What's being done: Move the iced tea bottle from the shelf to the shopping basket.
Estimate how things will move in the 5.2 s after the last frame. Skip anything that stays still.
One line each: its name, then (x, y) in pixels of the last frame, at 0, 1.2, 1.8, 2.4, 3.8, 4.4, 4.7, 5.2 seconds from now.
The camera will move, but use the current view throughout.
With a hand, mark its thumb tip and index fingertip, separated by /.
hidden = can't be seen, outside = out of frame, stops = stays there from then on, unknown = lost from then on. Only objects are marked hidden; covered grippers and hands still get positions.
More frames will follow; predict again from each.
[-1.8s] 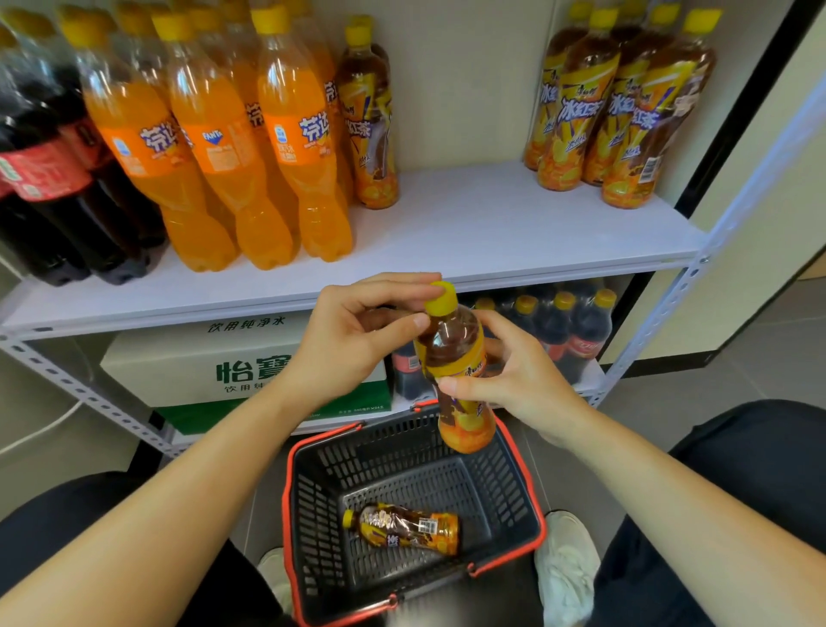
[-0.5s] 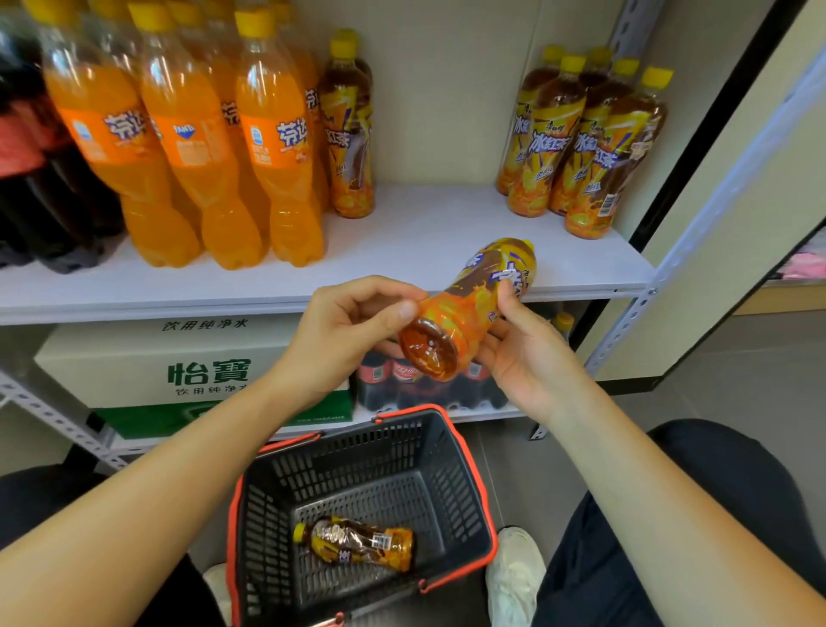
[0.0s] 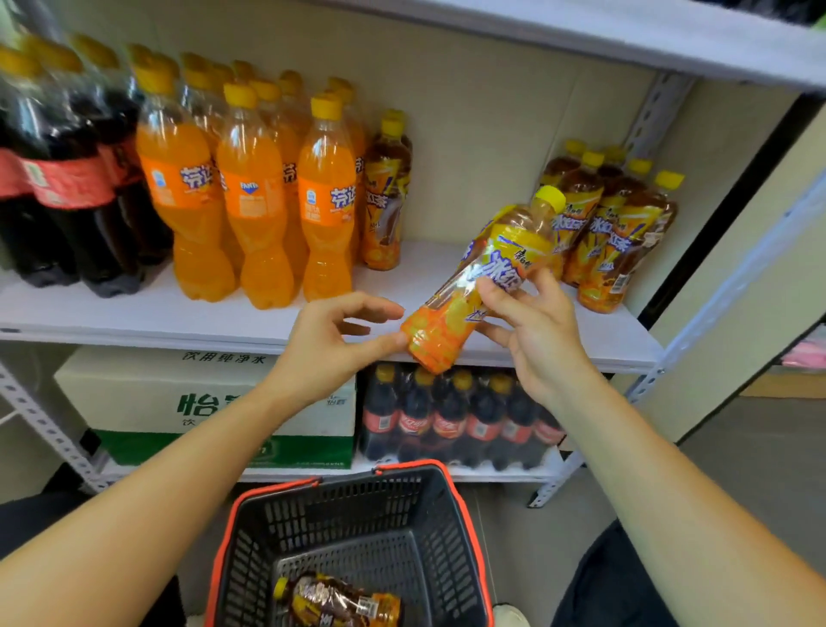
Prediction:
iced tea bottle with yellow cap: (480, 282) (381, 214) stops
iced tea bottle with yellow cap: (576, 209) (576, 209) (563, 221) (513, 328) (424, 400) (418, 388) (437, 404) (445, 413)
left hand: (404, 335)/(399, 311) (376, 331)/(366, 303) (415, 342)/(391, 330) (408, 335)/(415, 331) (403, 353)/(398, 322) (399, 346)/(386, 299) (433, 406)/(424, 326) (418, 379)/(431, 355)
right hand: (476, 286)/(493, 262) (496, 272)/(519, 262) (530, 246)/(562, 240) (474, 361)/(482, 339) (425, 423)/(405, 404) (429, 421)/(412, 412) (402, 434)/(423, 389) (408, 446)/(435, 386)

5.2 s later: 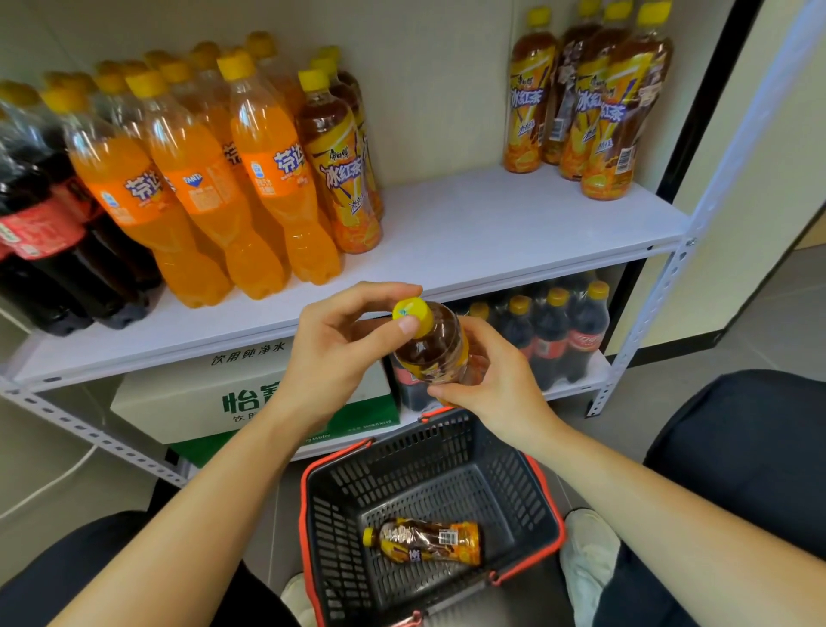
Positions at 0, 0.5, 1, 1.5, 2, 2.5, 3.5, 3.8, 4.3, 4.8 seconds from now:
iced tea bottle with yellow cap: (435, 346) (434, 337) (457, 318) (509, 250) (507, 249) (494, 240) (333, 187) (340, 171) stops
iced tea bottle with yellow cap: (626, 106) (626, 106) (626, 106) (626, 106) (626, 106) (626, 106) (626, 106) (626, 106) (625, 105) (597, 152)
left hand: (407, 321)/(414, 293) (416, 326)/(426, 286) (419, 323)/(421, 276) (470, 337)/(445, 259) (453, 285)/(449, 235) (411, 310)/(425, 266) (337, 283)/(313, 239) (416, 283)/(416, 257) (493, 278)/(479, 250) (494, 268)/(482, 257)
right hand: (428, 389)/(440, 325) (429, 382)/(440, 322) (443, 353)/(452, 307) (500, 263)/(481, 248) (514, 244)/(476, 249) (490, 250)/(481, 238) (359, 250)/(360, 205) (504, 211)/(518, 194) (585, 169)/(622, 151) (564, 213)/(578, 191)

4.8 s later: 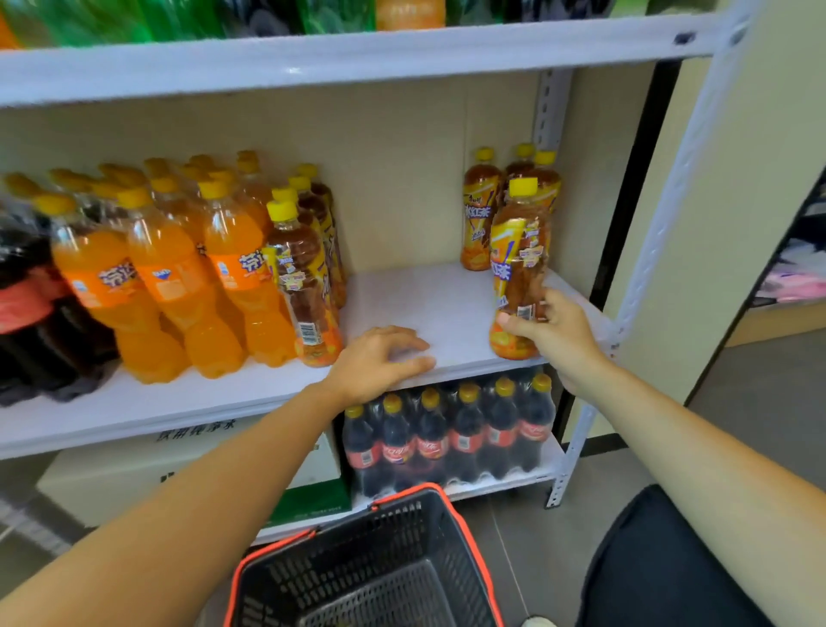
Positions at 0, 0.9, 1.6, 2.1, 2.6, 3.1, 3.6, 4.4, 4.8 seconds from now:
iced tea bottle with yellow cap: (519, 271) (345, 415) (356, 370) (351, 363) (352, 403) (368, 422) (353, 436) (398, 408) (381, 415)
left hand: (435, 362)/(428, 349) (343, 346)/(343, 301) (338, 344)/(324, 287) (312, 309)/(320, 295) (370, 356)/(363, 320) (383, 383)/(386, 338) (347, 363)/(357, 356) (369, 420)/(385, 388) (391, 437)/(384, 364)
right hand: (498, 317)/(511, 297) (393, 443)/(404, 435) (441, 389)/(424, 392) (445, 378)/(425, 379) (370, 435)/(388, 372) (382, 432)/(405, 374) (381, 447)/(395, 386) (444, 362)/(418, 369) (453, 356)/(413, 367)

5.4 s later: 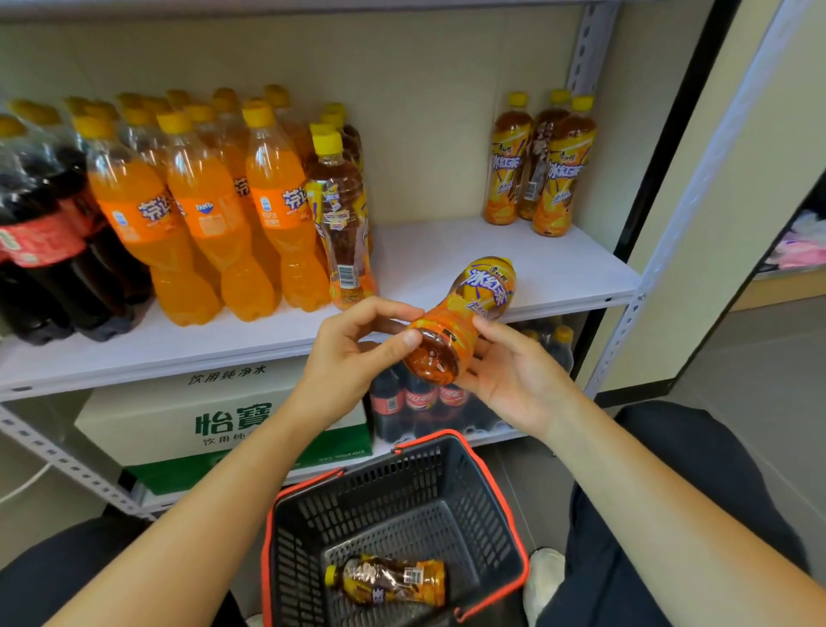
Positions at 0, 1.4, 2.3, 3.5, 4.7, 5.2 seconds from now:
iced tea bottle with yellow cap: (460, 321) (385, 172) stops
iced tea bottle with yellow cap: (507, 160) (507, 160) (497, 162) (431, 349) (412, 364) (414, 365)
left hand: (416, 332)/(417, 317) (359, 286)/(322, 253) (426, 317)/(406, 314) (425, 330)/(402, 307) (404, 316)/(389, 291) (396, 321)/(385, 282)
right hand: (469, 320)/(440, 315) (385, 222)/(399, 203) (474, 201)/(502, 189) (419, 415)/(421, 361) (404, 421)/(411, 361) (404, 405)/(409, 360)

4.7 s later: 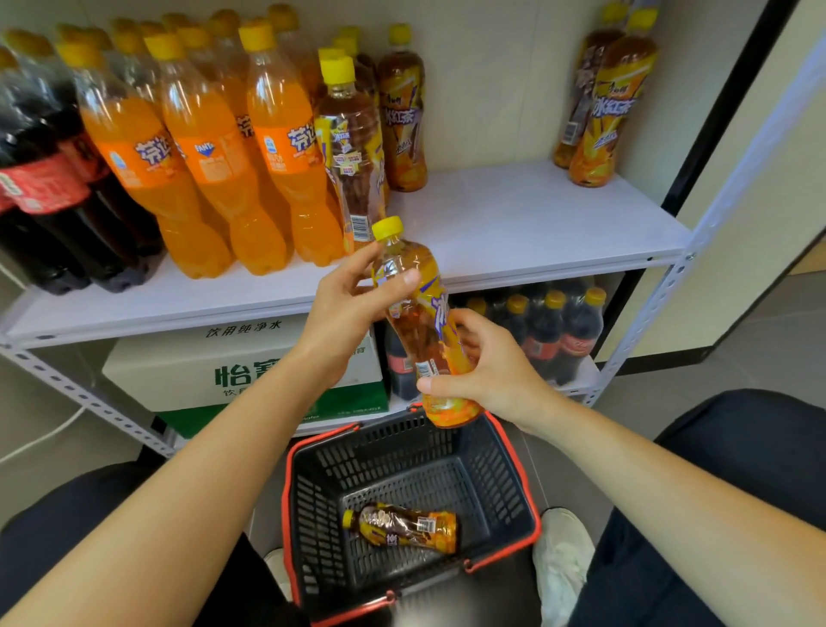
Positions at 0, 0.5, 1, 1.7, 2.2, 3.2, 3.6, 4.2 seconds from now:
iced tea bottle with yellow cap: (423, 326) (425, 327) (438, 348) (447, 339) (467, 318) (461, 273) (467, 272) (457, 148)
left hand: (419, 273)/(404, 244) (410, 278)/(400, 234) (433, 308)/(435, 283) (417, 305)/(430, 296) (438, 358)/(440, 305) (461, 333)/(441, 261) (451, 317)/(447, 276) (380, 237)/(342, 202)
right hand: (417, 383)/(427, 321) (417, 367)/(425, 320) (422, 359)/(434, 299) (432, 370)/(439, 301) (470, 298)/(473, 282) (488, 258)/(461, 264) (483, 265)/(462, 261) (455, 206)/(478, 156)

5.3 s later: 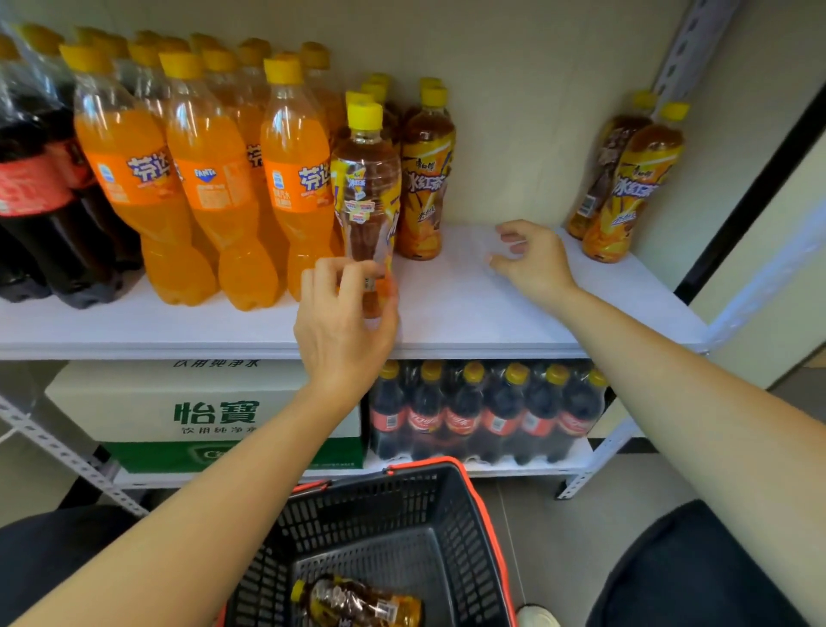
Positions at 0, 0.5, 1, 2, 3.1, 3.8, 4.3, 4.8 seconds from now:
iced tea bottle with yellow cap: (635, 186) (633, 187) (615, 195) (451, 411) (459, 380) (493, 413) (506, 415) (554, 374)
left hand: (388, 295)/(373, 274) (453, 347)/(441, 332) (453, 345)/(445, 329) (436, 343)/(460, 332) (464, 327)/(444, 285) (467, 320)/(472, 284) (464, 305)/(459, 290) (488, 426)/(497, 366)
right hand: (488, 260)/(498, 234) (585, 244)/(628, 219) (578, 246)/(613, 229) (446, 442)/(453, 399) (448, 400)/(455, 366) (456, 411)/(483, 346) (465, 408)/(487, 344) (541, 328)/(522, 325)

